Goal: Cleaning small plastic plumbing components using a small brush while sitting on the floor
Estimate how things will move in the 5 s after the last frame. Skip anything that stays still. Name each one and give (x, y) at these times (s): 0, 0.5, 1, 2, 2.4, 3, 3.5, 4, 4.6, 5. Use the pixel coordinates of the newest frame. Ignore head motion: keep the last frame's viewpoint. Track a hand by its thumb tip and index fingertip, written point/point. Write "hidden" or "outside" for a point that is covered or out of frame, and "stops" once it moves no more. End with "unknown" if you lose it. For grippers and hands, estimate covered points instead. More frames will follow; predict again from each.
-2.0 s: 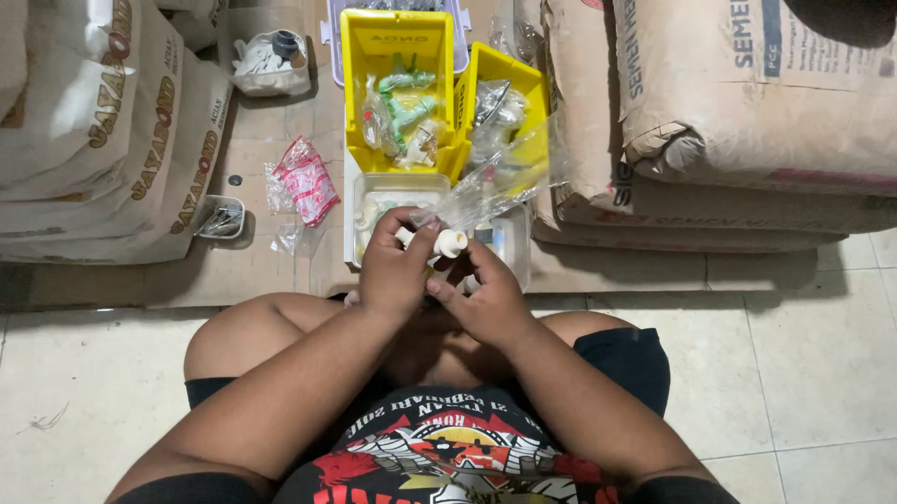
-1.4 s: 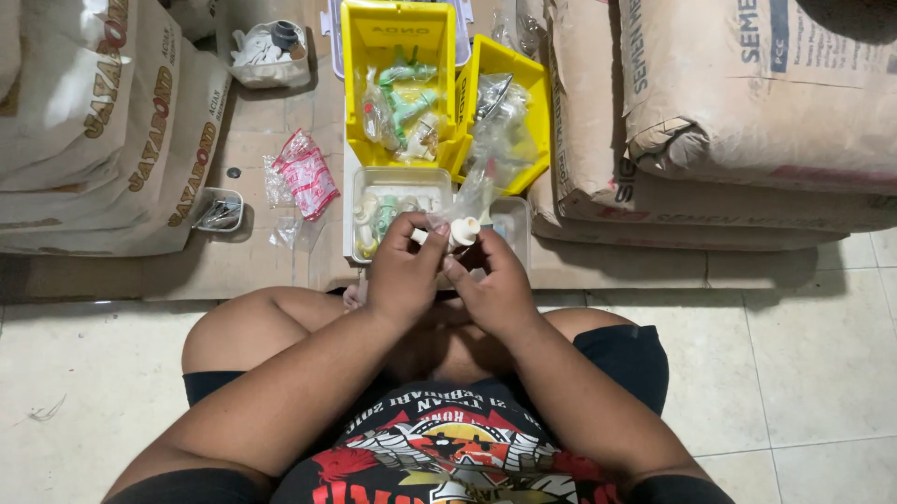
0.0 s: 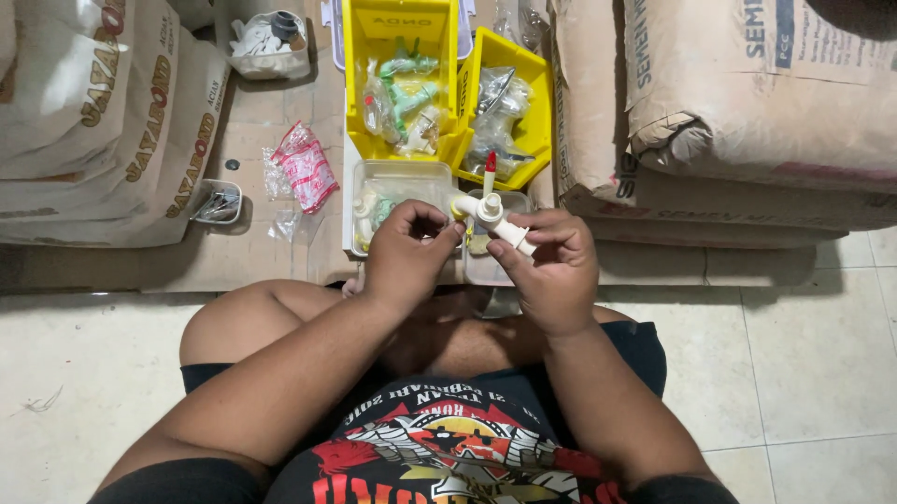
white plastic faucet with yellow nozzle: (491, 220) (488, 227) (493, 232) (494, 242) (493, 240) (489, 251) (472, 254) (467, 265) (462, 277) (455, 306)
clear plastic bag: (446, 241) (455, 253) (462, 263) (452, 272) (465, 284) (476, 287) (468, 282) (460, 291) (470, 301) (458, 331)
left hand: (454, 225)/(441, 217) (459, 228)/(456, 218) (471, 250)/(479, 234) (461, 222)/(457, 222) (472, 234)/(475, 220) (472, 235)/(474, 222) (460, 224)/(465, 218) (469, 251)/(472, 232) (467, 265)/(463, 241) (467, 267)/(464, 257)
right hand: (494, 244)/(537, 238) (486, 243)/(524, 236) (498, 239)/(529, 229) (506, 251)/(526, 234) (498, 244)/(509, 220) (474, 258)/(479, 230) (468, 260)/(466, 234) (477, 264)/(470, 243) (476, 267)/(468, 257) (469, 278)/(474, 270)

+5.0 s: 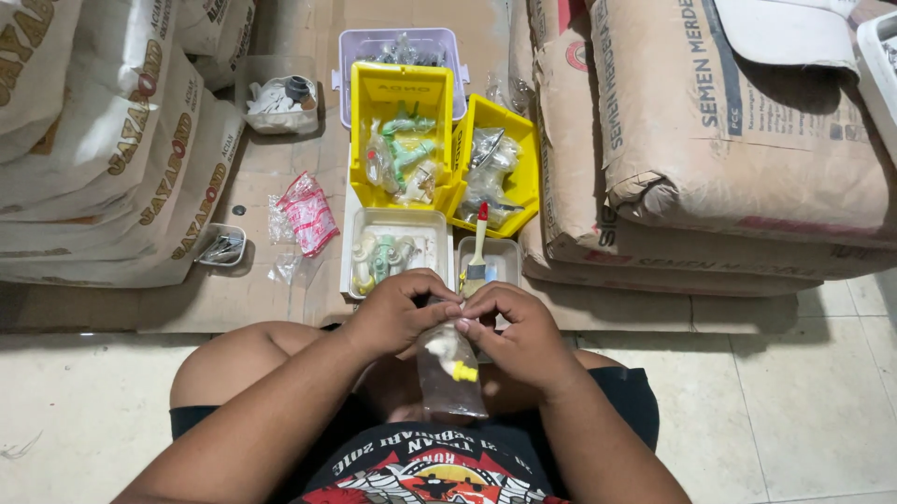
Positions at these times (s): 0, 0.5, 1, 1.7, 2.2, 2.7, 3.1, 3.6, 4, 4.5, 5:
white plastic faucet with yellow nozzle: (447, 349) (452, 338) (457, 328) (404, 273) (397, 270) (407, 268) (411, 265) (404, 265) (404, 268) (422, 279) (429, 281)
clear plastic bag: (450, 374) (455, 353) (454, 309) (446, 241) (427, 232) (437, 223) (440, 217) (432, 218) (436, 226) (465, 256) (468, 263)
small yellow faucet handle: hidden hidden hidden (463, 277) (464, 275) (464, 274) (462, 280) (465, 287) (478, 256) (515, 228) (512, 246)
left hand: (460, 311)/(457, 301) (456, 338)/(448, 331) (456, 355)/(460, 275) (425, 277)/(414, 259) (401, 266)/(400, 249) (402, 264)/(408, 242) (408, 275)/(405, 249) (412, 276)/(410, 251) (409, 278)/(409, 251) (419, 290)/(422, 250) (430, 295)/(436, 254)
right hand: (461, 321)/(466, 314) (459, 343)/(459, 335) (465, 325)/(471, 321) (536, 254)/(544, 251) (466, 294)/(459, 281) (466, 280)/(469, 269) (466, 280)/(466, 274) (471, 285)/(472, 286) (479, 265)/(487, 256) (522, 238)/(528, 222) (529, 251)/(522, 227)

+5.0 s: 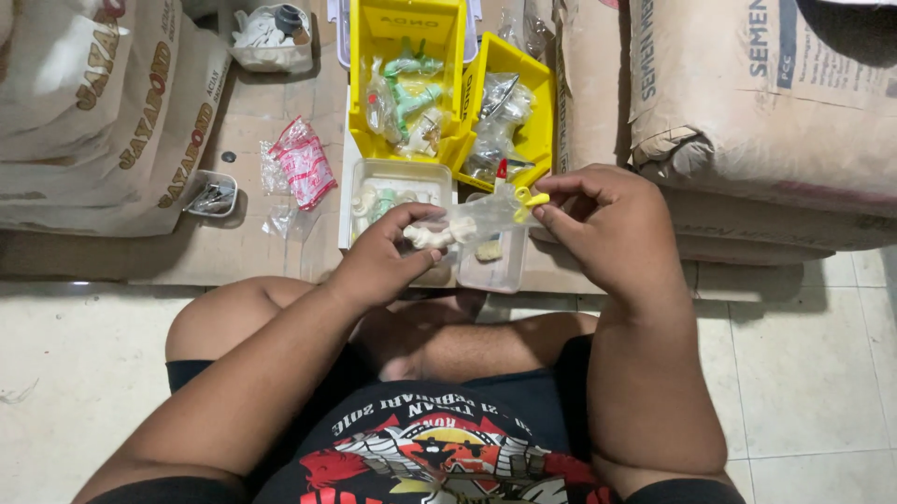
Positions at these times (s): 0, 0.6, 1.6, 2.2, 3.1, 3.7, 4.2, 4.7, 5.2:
white plastic faucet with yellow nozzle: (433, 238) (452, 230) (466, 223) (461, 256) (467, 287) (475, 285) (475, 285) (472, 292) (467, 294)
clear plastic bag: (476, 220) (491, 206) (512, 210) (489, 251) (491, 261) (492, 282) (501, 289) stops
small yellow faucet handle: (530, 202) (480, 202) (474, 205) (463, 239) hidden hidden hidden hidden hidden
left hand: (434, 252)/(441, 209) (447, 249)/(450, 200) (450, 240)/(453, 193) (446, 243)/(444, 233) (463, 308)/(477, 259) (472, 313)/(468, 283) (454, 300)/(479, 270) (458, 304)/(476, 276) (470, 293)/(482, 280)
right hand: (544, 209)/(539, 182) (525, 218)/(529, 184) (528, 226)/(544, 229) (495, 285)/(496, 263) (496, 277)/(496, 270) (462, 313)/(478, 220) (506, 304)/(498, 289) (501, 302)/(512, 305) (470, 293)/(502, 293)

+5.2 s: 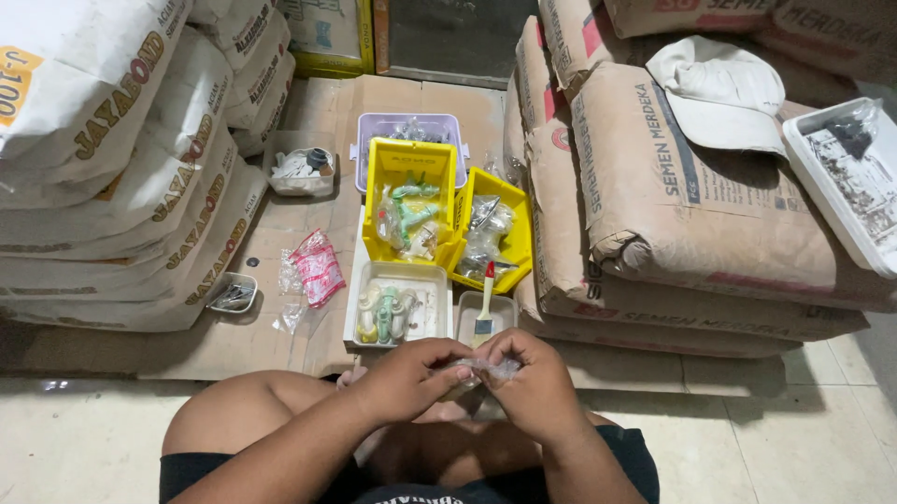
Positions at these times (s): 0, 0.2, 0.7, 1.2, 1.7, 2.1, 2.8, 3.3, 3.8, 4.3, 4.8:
white plastic faucet with yellow nozzle: (462, 372) (460, 375) (454, 363) (454, 369) (459, 366) (460, 366) (464, 340) (452, 340) (454, 351) (449, 357) (446, 361)
clear plastic bag: (488, 370) (487, 371) (475, 370) (473, 366) (479, 363) (480, 364) (488, 336) (471, 332) (470, 345) (460, 357) (461, 360)
left hand: (465, 372)/(475, 361) (466, 375)/(469, 367) (460, 371)/(463, 348) (466, 382)/(465, 360) (471, 382)/(470, 349) (468, 382)/(467, 347) (472, 347)/(474, 324) (470, 342)/(454, 325) (472, 354)/(467, 327) (462, 365)/(462, 334) (462, 368)/(463, 341)
right hand: (465, 371)/(493, 369) (472, 370)/(493, 371) (472, 380)/(464, 366) (479, 377)/(483, 381) (482, 367)/(479, 357) (484, 371)/(475, 350) (508, 331)/(516, 318) (487, 327)/(483, 339) (482, 338)/(484, 335) (484, 365)/(473, 358) (475, 358)/(474, 350)

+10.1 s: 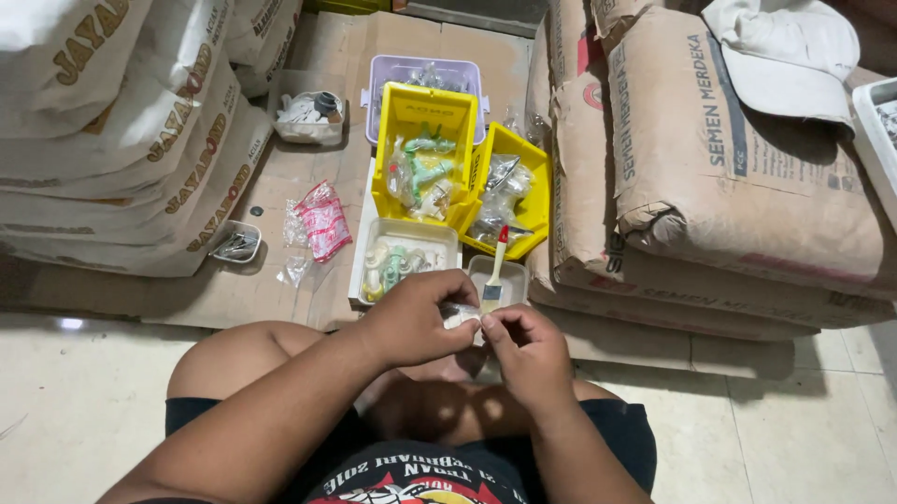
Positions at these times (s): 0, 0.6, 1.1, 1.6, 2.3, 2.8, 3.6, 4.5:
white plastic faucet with yellow nozzle: (461, 321) (467, 325) (479, 332) (483, 339) (456, 296) (450, 284) (422, 272) (422, 280)
clear plastic bag: (465, 321) (473, 325) (484, 329) (486, 337) (456, 296) (450, 284) (422, 272) (422, 280)
left hand: (480, 326)/(475, 303) (478, 329)/(479, 314) (493, 342)/(489, 302) (495, 357)/(498, 307) (461, 317)/(447, 296) (398, 284)/(399, 256) (404, 283)/(411, 259) (383, 286)/(402, 259)
right hand: (488, 317)/(486, 321) (492, 323)/(486, 329) (501, 329)/(504, 322) (499, 334)/(495, 324) (457, 344)/(470, 295) (444, 294)/(460, 273) (418, 290)/(432, 266) (426, 285)/(427, 269)

